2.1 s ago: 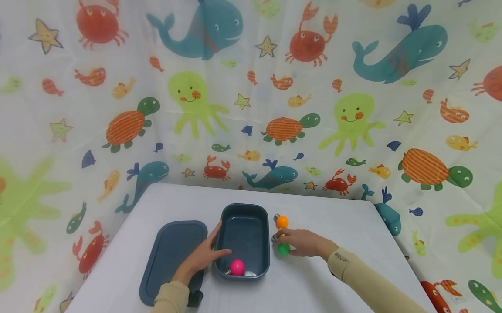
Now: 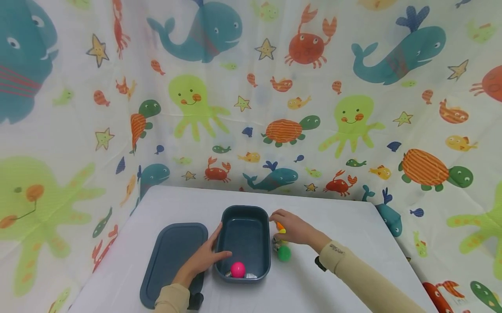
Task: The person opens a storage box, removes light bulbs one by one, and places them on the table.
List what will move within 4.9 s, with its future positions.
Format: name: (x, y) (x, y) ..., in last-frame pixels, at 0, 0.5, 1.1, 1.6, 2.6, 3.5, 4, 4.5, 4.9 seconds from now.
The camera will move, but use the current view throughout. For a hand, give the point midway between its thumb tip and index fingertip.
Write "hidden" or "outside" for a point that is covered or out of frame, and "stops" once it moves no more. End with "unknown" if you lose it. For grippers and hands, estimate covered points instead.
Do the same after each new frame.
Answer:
pink light bulb: (238, 270) (238, 270) (238, 270) (238, 270) (237, 270) (242, 268) (256, 255) (265, 252) (270, 253)
right hand: (267, 230) (254, 235) (242, 248) (236, 264) (230, 270) (235, 271) (250, 259) (259, 255) (264, 257)

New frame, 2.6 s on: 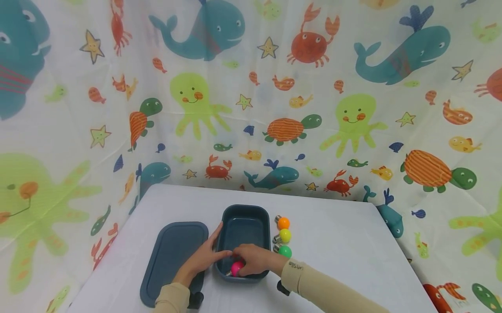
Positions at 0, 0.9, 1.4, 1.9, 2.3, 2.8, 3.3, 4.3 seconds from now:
pink light bulb: (237, 269) (241, 267) (256, 254) (265, 251) (270, 253) (276, 256) (285, 262) (284, 271)
right hand: (229, 268) (235, 269) (249, 257) (258, 254) (263, 256) (270, 259) (277, 266) (278, 277)

